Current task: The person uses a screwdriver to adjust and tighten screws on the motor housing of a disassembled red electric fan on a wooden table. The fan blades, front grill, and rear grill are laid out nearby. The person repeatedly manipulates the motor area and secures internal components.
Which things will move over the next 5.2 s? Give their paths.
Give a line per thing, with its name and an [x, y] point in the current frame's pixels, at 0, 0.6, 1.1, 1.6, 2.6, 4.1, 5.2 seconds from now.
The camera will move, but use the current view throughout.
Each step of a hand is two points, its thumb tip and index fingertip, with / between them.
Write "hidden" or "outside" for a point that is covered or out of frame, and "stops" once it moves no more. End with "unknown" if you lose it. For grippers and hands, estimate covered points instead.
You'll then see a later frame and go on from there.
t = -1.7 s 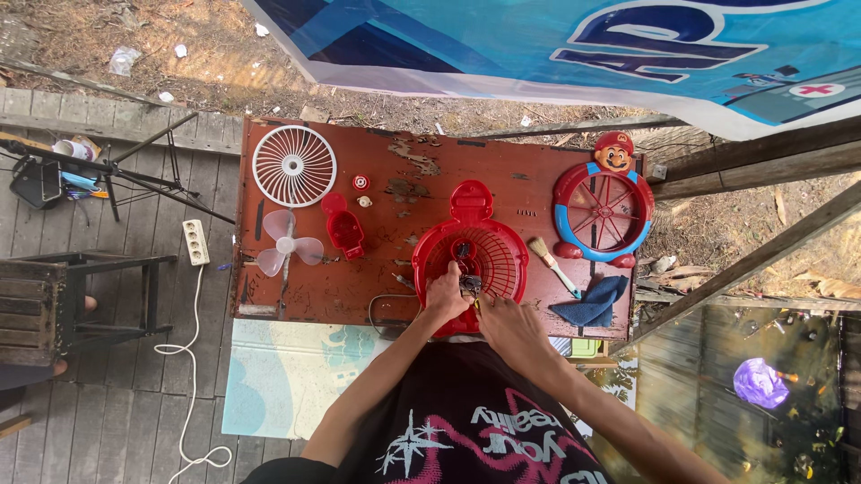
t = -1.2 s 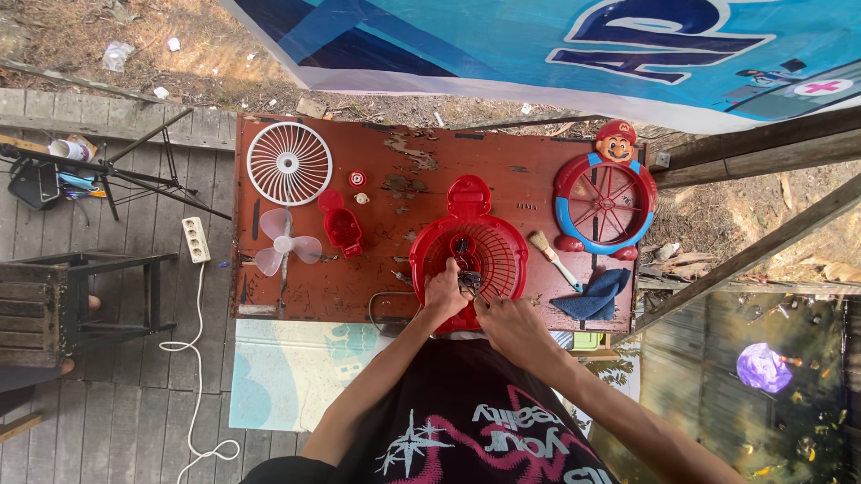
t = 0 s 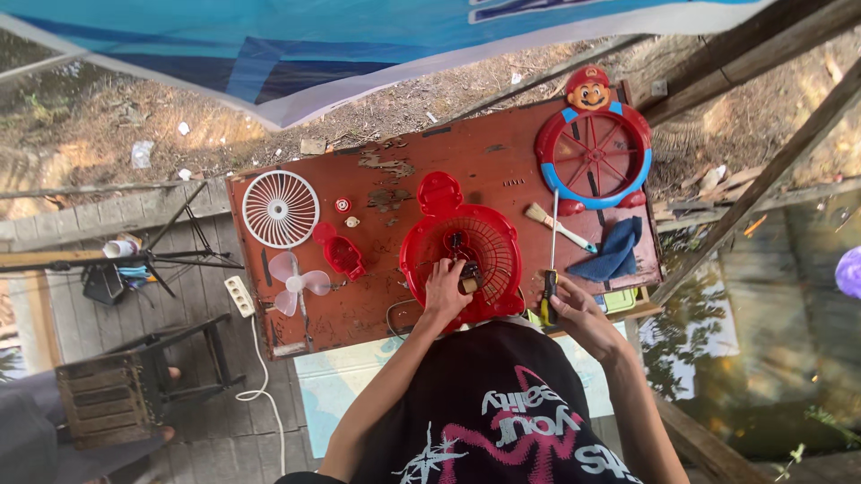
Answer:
screwdriver with black and yellow handle: [550, 273] [545, 271] [545, 271] [537, 267] [525, 248] [479, 248] [476, 246]
left hand: [469, 296]/[462, 260] [456, 287]/[445, 251] [455, 287]/[445, 250] [453, 290]/[452, 251] [454, 291]/[453, 254] [459, 291]/[443, 256] [461, 292]/[447, 259]
right hand: [554, 297]/[545, 276] [535, 290]/[534, 290] [534, 288]/[533, 289] [514, 285]/[528, 280] [504, 269]/[516, 265] [477, 263]/[484, 267] [475, 267]/[483, 264]

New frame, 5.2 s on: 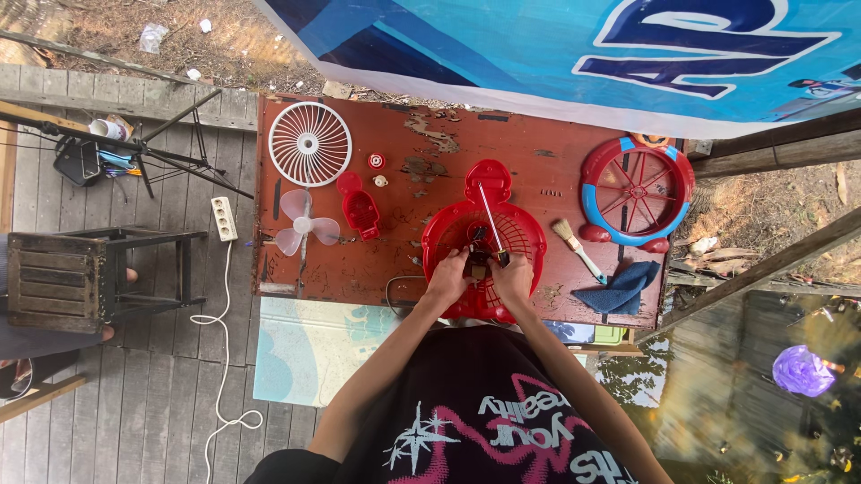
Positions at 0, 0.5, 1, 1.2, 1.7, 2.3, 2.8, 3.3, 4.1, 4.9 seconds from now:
screwdriver with black and yellow handle: [498, 242] [496, 239] [495, 240] [496, 240] [492, 241] [525, 241] [544, 269] [542, 267] [538, 264] [534, 262]
left hand: [470, 282]/[466, 246] [472, 280]/[467, 245] [471, 281]/[465, 249] [471, 281]/[466, 249] [470, 281]/[465, 250] [472, 279]/[469, 242] [472, 273]/[480, 246] [464, 258]/[473, 248] [471, 248]/[471, 245] [473, 248]/[470, 247]
right hand: [491, 262]/[499, 261] [490, 260]/[499, 256] [492, 258]/[495, 256] [492, 258]/[494, 255] [489, 259]/[495, 253] [514, 252]/[512, 244] [533, 277]/[537, 271] [528, 276]/[534, 274] [526, 274]/[532, 267] [523, 271]/[531, 262]

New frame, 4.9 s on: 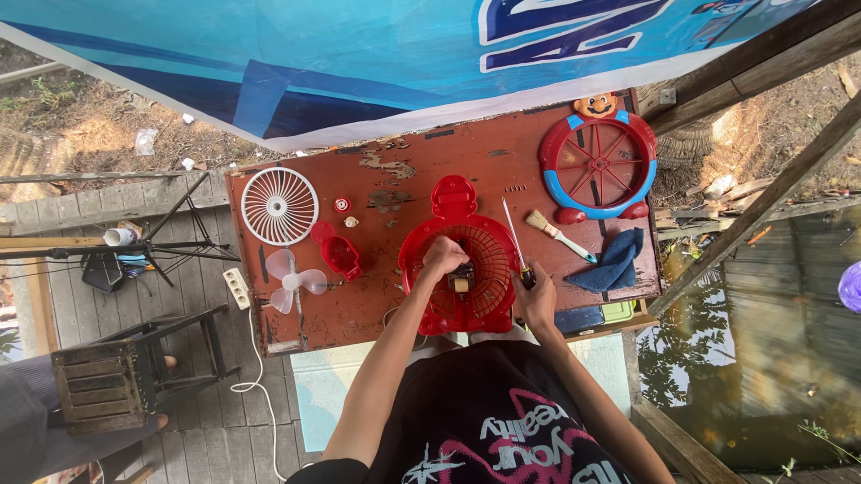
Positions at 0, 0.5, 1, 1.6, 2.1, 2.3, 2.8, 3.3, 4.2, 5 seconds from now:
screwdriver with black and yellow handle: [522, 261] [525, 258] [490, 254] [479, 265] [477, 269] [474, 272] [473, 277] [472, 272] [480, 260] [553, 260]
left hand: [468, 259]/[464, 258] [462, 260]/[459, 260] [465, 264]/[461, 264] [465, 269]/[463, 270] [467, 271]/[466, 273] [468, 272]/[467, 274] [467, 274]/[461, 279] [465, 273]/[463, 276] [459, 301]/[453, 266] [481, 290]/[461, 257]
right hand: [512, 273]/[520, 261] [516, 272]/[523, 260] [480, 266]/[480, 273] [460, 278]/[469, 276] [459, 280]/[466, 277] [460, 281]/[467, 279] [460, 285]/[467, 282] [460, 280]/[467, 277] [466, 268]/[473, 269] [532, 269]/[537, 263]

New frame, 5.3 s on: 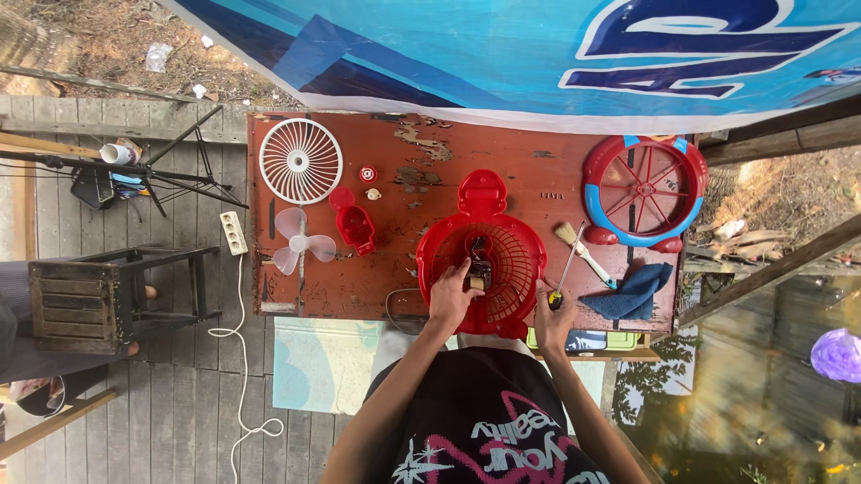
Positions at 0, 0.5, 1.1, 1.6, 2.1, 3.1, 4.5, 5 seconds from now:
screwdriver with black and yellow handle: [561, 281] [547, 292] [483, 313] [479, 312] [432, 335] stops
small red plastic motor cover: [352, 222] [352, 222] [352, 222] [355, 216] [400, 236] [481, 270] stops
left hand: [483, 293]/[466, 256] [476, 294]/[469, 262] [384, 273]/[371, 261] [389, 233]/[339, 224] [420, 270]/[392, 233] [471, 294]/[466, 278] [470, 283]/[464, 272] [469, 282]/[463, 270]
right hand: [540, 282]/[542, 280] [554, 282]/[555, 276] [530, 282]/[545, 275] [541, 286]/[565, 277] [567, 291]/[567, 282] [492, 295]/[506, 276] [495, 288]/[504, 267] [495, 285]/[503, 265]

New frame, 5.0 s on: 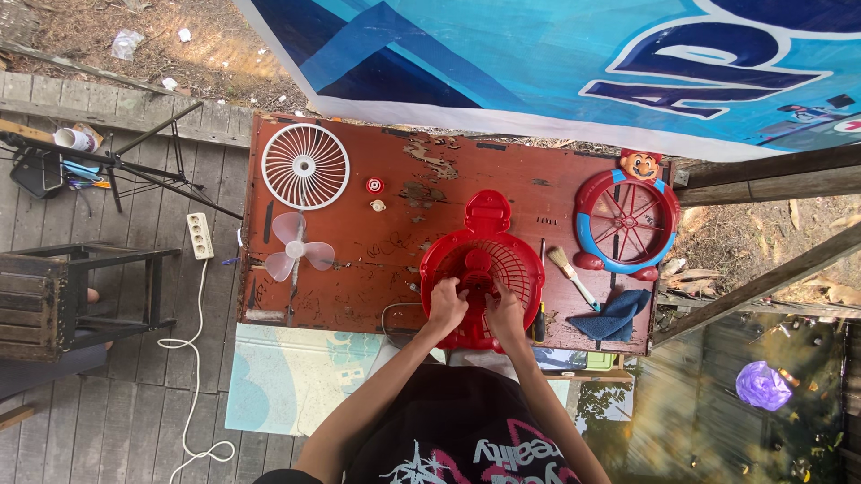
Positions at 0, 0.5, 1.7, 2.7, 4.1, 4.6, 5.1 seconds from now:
screwdriver with black and yellow handle: [541, 301] [541, 301] [541, 301] [541, 301] [286, 345] [359, 364] [509, 341]
left hand: [463, 293]/[457, 281] [461, 295]/[459, 286] [465, 295]/[463, 265] [461, 309]/[458, 263] [373, 301]/[364, 297] [361, 275]/[384, 267] [419, 273]/[429, 259]
right hand: [489, 297]/[496, 278] [487, 296]/[496, 271] [479, 305]/[487, 273] [524, 299]/[529, 292] [405, 294]/[405, 275] [466, 322]/[459, 300] [547, 324]/[543, 308]

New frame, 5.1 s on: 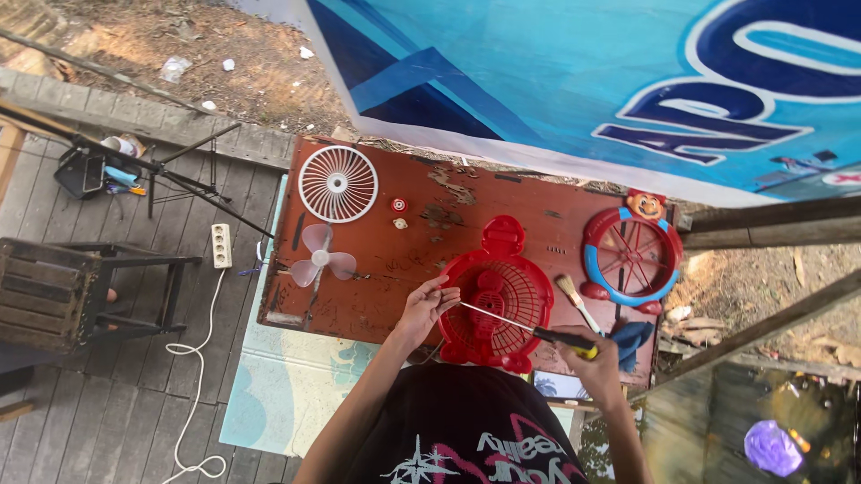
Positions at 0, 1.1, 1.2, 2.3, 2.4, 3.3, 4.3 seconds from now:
screwdriver with black and yellow handle: [535, 331] [584, 344] [583, 344] [556, 293] stops
left hand: [437, 290]/[448, 278] [484, 346]/[488, 330] [483, 346]/[486, 331] [479, 342]/[484, 305] stops
right hand: [559, 345]/[555, 330] [575, 363]/[572, 354] [574, 362]/[571, 353] [576, 299]/[568, 299] stops

